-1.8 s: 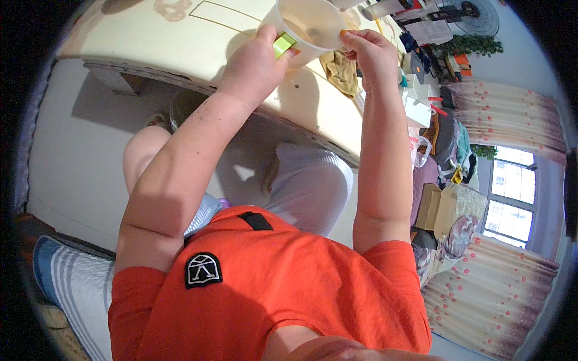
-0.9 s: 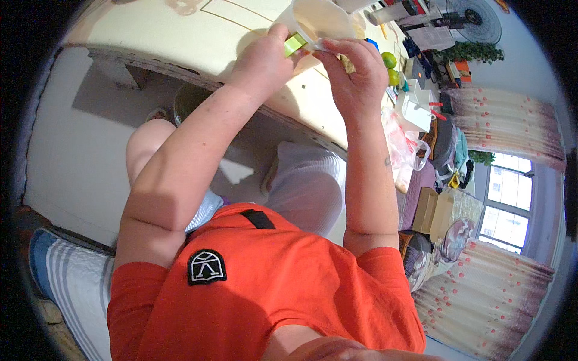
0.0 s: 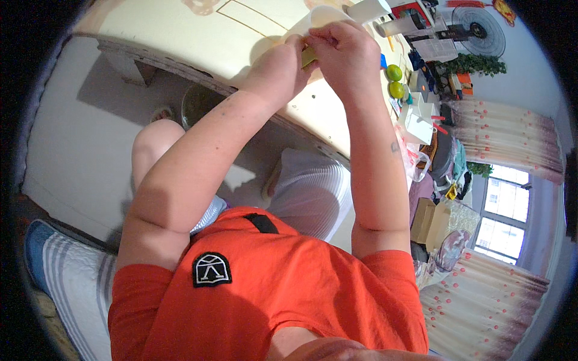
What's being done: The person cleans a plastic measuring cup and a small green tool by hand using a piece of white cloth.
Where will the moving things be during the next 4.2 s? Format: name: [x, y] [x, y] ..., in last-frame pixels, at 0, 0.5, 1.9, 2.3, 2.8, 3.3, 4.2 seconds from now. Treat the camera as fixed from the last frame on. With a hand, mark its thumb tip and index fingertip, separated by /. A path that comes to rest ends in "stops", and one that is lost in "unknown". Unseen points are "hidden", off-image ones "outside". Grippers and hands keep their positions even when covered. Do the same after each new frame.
translucent plastic measuring cup with green handle: [321, 20] [328, 43] [314, 43] [309, 39] stops
small piece of white cloth: [308, 34] hidden [322, 65] [319, 65] [324, 63] [311, 65] [303, 77]
left hand: [318, 59]/[302, 49] [316, 73]/[301, 55] [290, 55]/[290, 34] [288, 50]/[283, 32] [289, 49]/[284, 33] [296, 50]/[287, 36] [292, 48]/[284, 32]
right hand: [310, 35]/[315, 27] [319, 7]/[331, 5] [324, 66]/[321, 64] [321, 65]/[320, 64] [321, 67]/[324, 65] [308, 68]/[309, 70] [312, 63]/[308, 66]

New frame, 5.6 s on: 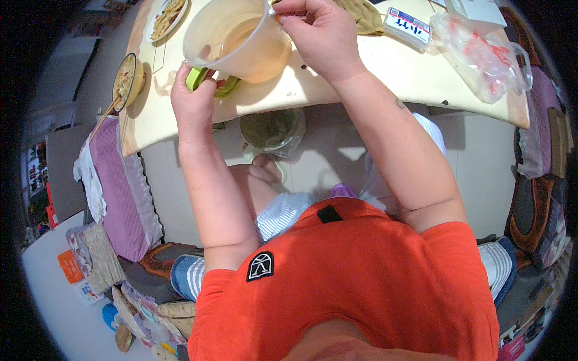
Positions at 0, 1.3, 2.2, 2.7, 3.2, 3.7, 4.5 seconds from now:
translucent plastic measuring cup with green handle: [239, 41] [233, 48] [225, 56] [228, 55] stops
small piece of white cloth: [274, 13] [288, 23] [260, 25] [254, 24] [264, 21] [274, 36] [269, 37]
left hand: [210, 79]/[206, 54] [193, 79]/[173, 73] [183, 68]/[176, 49] [185, 66]/[180, 43] [189, 61]/[188, 36] stops
right hand: [281, 16]/[280, 11] [288, 24]/[288, 20] [263, 28]/[258, 23] [260, 26]/[254, 21] [267, 27]/[262, 19] [278, 35]/[277, 31] [274, 42]/[271, 36]

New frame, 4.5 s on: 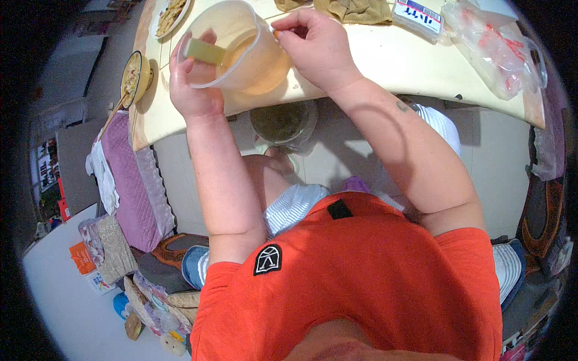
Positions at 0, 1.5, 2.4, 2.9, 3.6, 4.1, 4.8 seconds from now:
small piece of white cloth: [273, 30] [266, 13] [279, 13] [262, 17] [281, 28] [272, 21] [282, 30]
left hand: [189, 57]/[191, 31] [190, 57]/[193, 31] [179, 61]/[185, 47] [193, 60]/[187, 31] [192, 57]/[192, 26] stops
right hand: [278, 35]/[274, 28] [273, 14]/[268, 10] [279, 5]/[280, 3] [262, 9]/[261, 7] [283, 27]/[286, 24] [276, 21]/[276, 19] [284, 29]/[287, 27]

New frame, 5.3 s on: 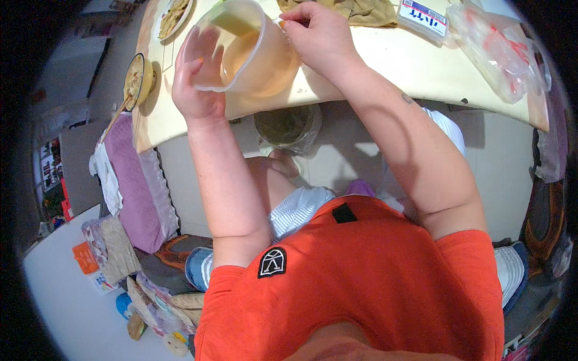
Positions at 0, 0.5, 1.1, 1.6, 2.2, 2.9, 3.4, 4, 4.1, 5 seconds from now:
translucent plastic measuring cup with green handle: [242, 49] [241, 46] [253, 38] [253, 36] [268, 35] [268, 33] [272, 32] [278, 29] [276, 33] [275, 36]
small piece of white cloth: [280, 21] [290, 2] outside outside outside outside outside outside hidden hidden
left hand: [193, 57]/[194, 30] [205, 59]/[194, 41] [213, 49]/[211, 24] [211, 50]/[212, 27] [220, 42]/[223, 20] [222, 42]/[223, 20] [233, 37]/[235, 13] [234, 35]/[237, 14] [233, 36]/[235, 16] [236, 34]/[238, 12]
right hand: [286, 22]/[287, 23] outside outside outside outside outside outside outside outside outside

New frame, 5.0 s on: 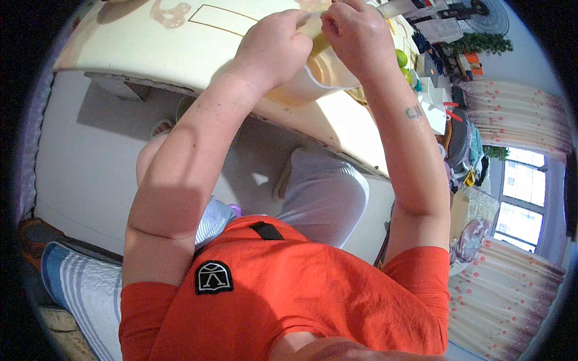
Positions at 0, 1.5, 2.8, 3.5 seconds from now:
right hand: [333, 20]/[340, 20] [354, 36]/[359, 31] stops

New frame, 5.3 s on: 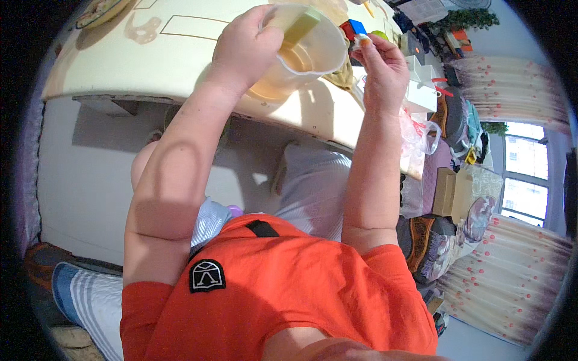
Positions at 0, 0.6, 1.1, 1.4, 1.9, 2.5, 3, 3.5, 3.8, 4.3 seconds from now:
translucent plastic measuring cup with green handle: [300, 50] [291, 48] [291, 49] [289, 49] [278, 48] [280, 48] [279, 47] [277, 47] stops
small piece of white cloth: [359, 41] [320, 12] [343, 57] [320, 60] [306, 62] [320, 53] [313, 53] [315, 51] [302, 51] [307, 50]
left hand: [272, 24]/[280, 7] [259, 28]/[273, 5] [265, 23]/[275, 5] [263, 23]/[270, 4] [255, 20]/[256, 5] stops
right hand: [366, 41]/[367, 37] [325, 13]/[323, 17] [350, 57]/[347, 53] [318, 56]/[315, 57] [310, 53]/[307, 54] [325, 48]/[320, 47] [319, 52]/[314, 53] [321, 52]/[317, 54] [308, 54]/[306, 55] [313, 51]/[309, 53]

